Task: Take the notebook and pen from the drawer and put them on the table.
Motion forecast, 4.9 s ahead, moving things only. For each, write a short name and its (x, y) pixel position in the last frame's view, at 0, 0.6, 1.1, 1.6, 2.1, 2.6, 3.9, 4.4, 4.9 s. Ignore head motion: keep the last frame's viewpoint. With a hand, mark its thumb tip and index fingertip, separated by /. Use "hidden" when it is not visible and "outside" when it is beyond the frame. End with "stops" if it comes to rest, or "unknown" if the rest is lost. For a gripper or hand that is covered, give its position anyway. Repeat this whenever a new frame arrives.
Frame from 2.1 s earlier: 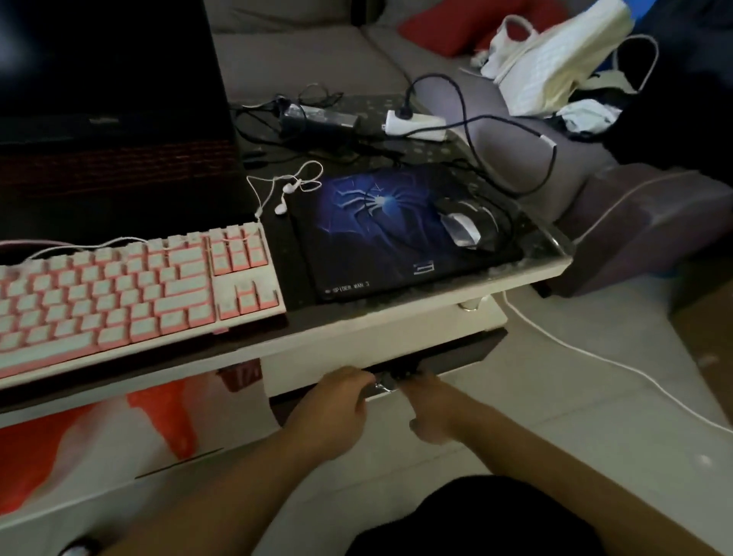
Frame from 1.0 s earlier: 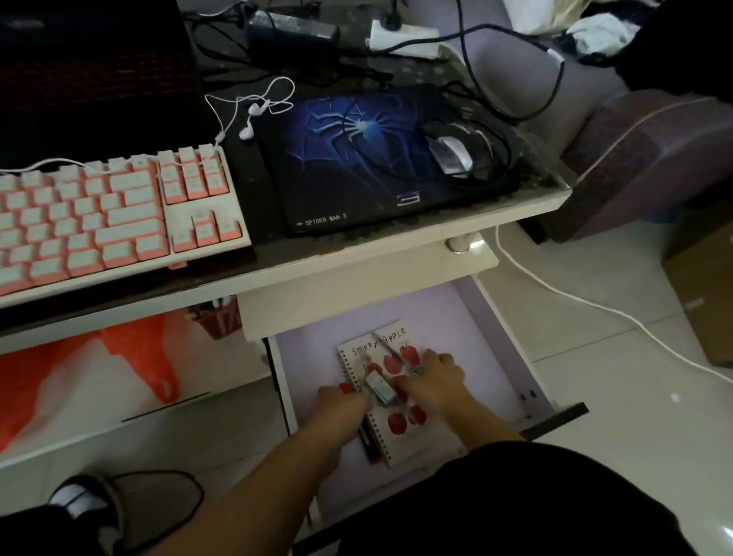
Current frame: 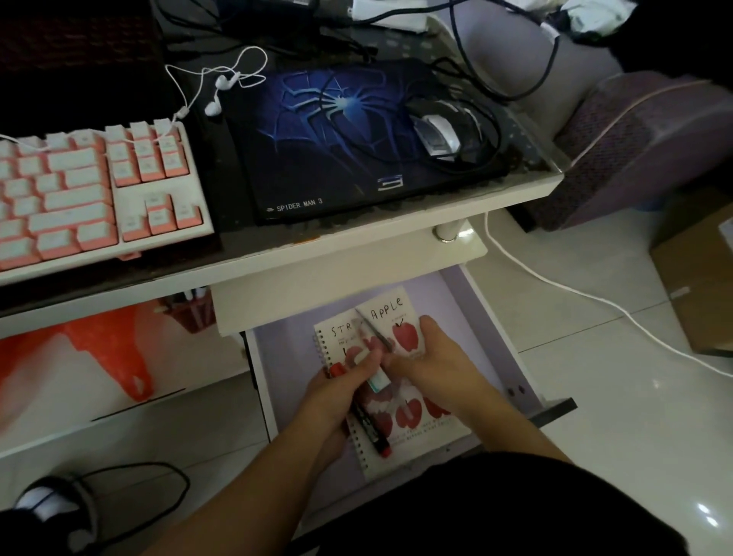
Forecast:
drawer with black front: (395, 395) (395, 395) (395, 395) (395, 395) (395, 395) (384, 379) (364, 314) stops
apple-print spiral notebook: (389, 384) (444, 371) (380, 160) (329, 143) (319, 141) (319, 141) (319, 141) (313, 138) (300, 89)
black marker with red cap: (362, 415) (387, 405) (320, 212) (287, 189) (278, 148) (278, 148) (278, 148) (266, 131) (227, 84)
white and teal eraser: (372, 371) (419, 336) (347, 121) (316, 116) (292, 113) (292, 113) (292, 113) (292, 113) (249, 64)
clear gray gel pen: (376, 332) (433, 310) (362, 88) (333, 101) (327, 104) (327, 104) (327, 104) (317, 100) (299, 53)
left hand: (387, 354)/(379, 351) (447, 316)/(434, 322) outside/(309, 124) (284, 48)/(262, 89) (395, 367)/(403, 363) (420, 486)/(411, 467) (277, 150)/(272, 141) (294, 147)/(237, 133) (248, 97)/(204, 81)
right hand: (379, 352)/(398, 340) (458, 335)/(470, 308) (370, 96)/(394, 102) (357, 93)/(371, 113) (431, 380)/(410, 384) (441, 471)/(421, 456) (386, 156)/(353, 156) (329, 107)/(354, 135) (339, 71)/(347, 72)

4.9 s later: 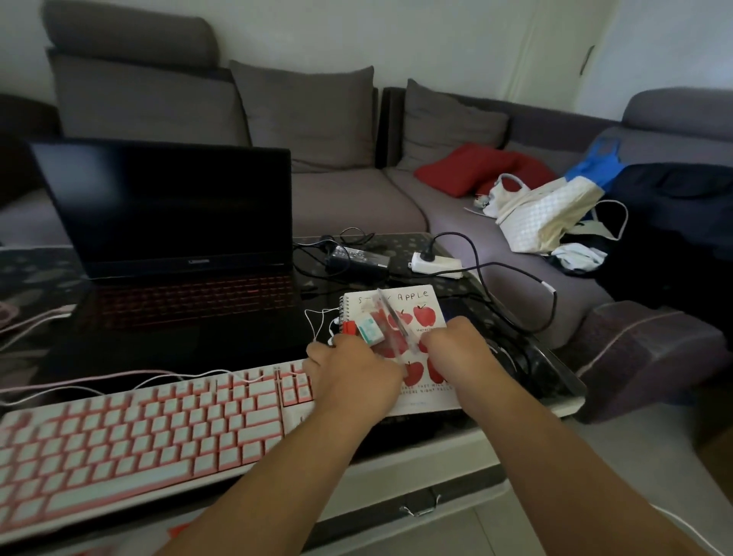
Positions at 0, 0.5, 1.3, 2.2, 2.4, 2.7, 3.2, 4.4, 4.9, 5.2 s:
apple-print spiral notebook: (401, 347) (188, 341) outside outside stops
black marker with red cap: (349, 334) (131, 315) outside outside outside outside outside stops
white and teal eraser: (370, 330) (153, 313) outside outside outside outside outside outside stops
clear gray gel pen: (396, 320) (209, 296) outside outside outside outside outside outside outside outside
left hand: (381, 365)/(348, 345) (104, 361)/(96, 341) outside outside outside outside outside outside outside outside
right hand: (428, 343)/(429, 337) (222, 336)/(237, 323) outside outside outside outside outside outside outside outside

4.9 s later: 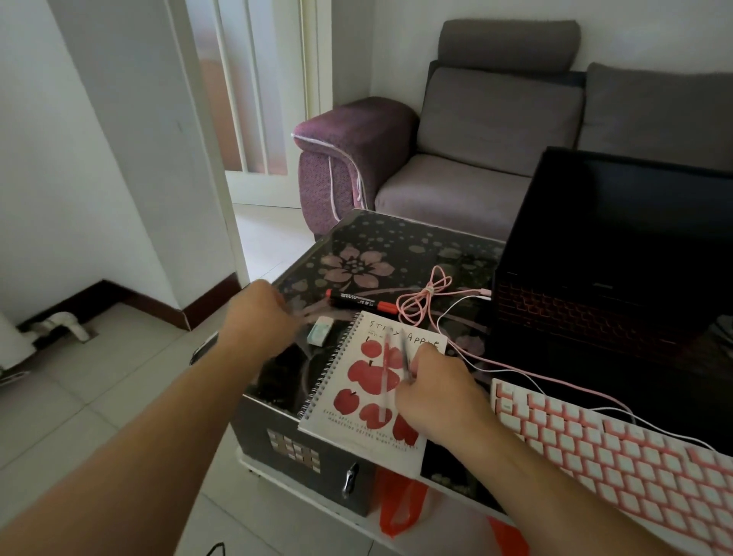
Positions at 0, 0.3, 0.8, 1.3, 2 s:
clear gray gel pen: (404, 353) (401, 354) (402, 351) (391, 360) (382, 379)
transparent plastic ruler: (308, 313) (295, 321) (293, 328) (291, 335) hidden
left hand: (301, 316)/(291, 314) (277, 327)/(269, 318) (322, 288)/(322, 276) (393, 367)/(378, 356) (328, 313)/(326, 299)
right hand: (400, 372)/(407, 373) (402, 375)/(406, 375) (410, 375)/(411, 385) (393, 388)/(387, 396) (390, 380)/(388, 381)

